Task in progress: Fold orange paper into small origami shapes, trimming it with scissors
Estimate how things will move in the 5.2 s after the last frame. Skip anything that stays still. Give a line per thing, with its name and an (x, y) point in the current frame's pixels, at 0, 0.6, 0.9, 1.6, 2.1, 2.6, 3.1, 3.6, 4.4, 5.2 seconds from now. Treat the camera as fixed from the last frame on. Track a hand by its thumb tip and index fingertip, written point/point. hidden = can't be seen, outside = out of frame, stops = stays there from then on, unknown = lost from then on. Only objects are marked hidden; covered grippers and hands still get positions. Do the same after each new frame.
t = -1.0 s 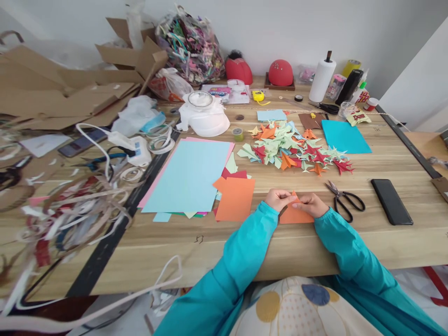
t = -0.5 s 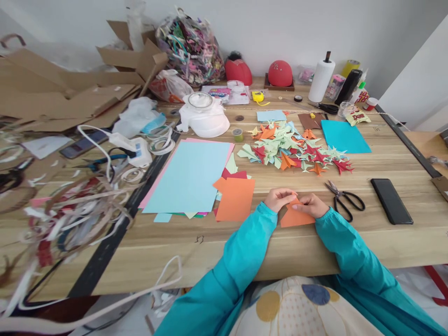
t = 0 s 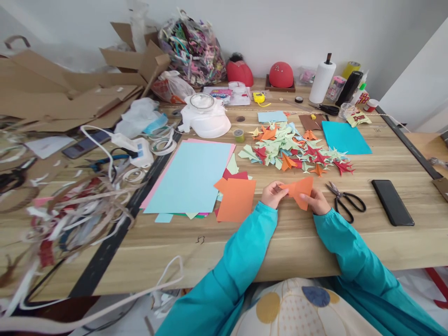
left hand: (291, 189)/(284, 186) (296, 195)/(295, 190) (299, 203)/(298, 190) (299, 197)/(294, 196) (299, 196)/(297, 196) (298, 197)/(295, 197) (299, 199)/(296, 198) (300, 200)/(297, 199) (297, 198)/(295, 198) (296, 194)/(294, 193)
right hand: (302, 194)/(297, 187) (300, 197)/(299, 192) (301, 195)/(300, 191) (301, 198)/(301, 196) (298, 198)/(299, 198) (297, 199)/(298, 199) (297, 199)/(298, 197) (299, 195)/(302, 201) (296, 203)/(296, 199) (301, 195)/(300, 190)

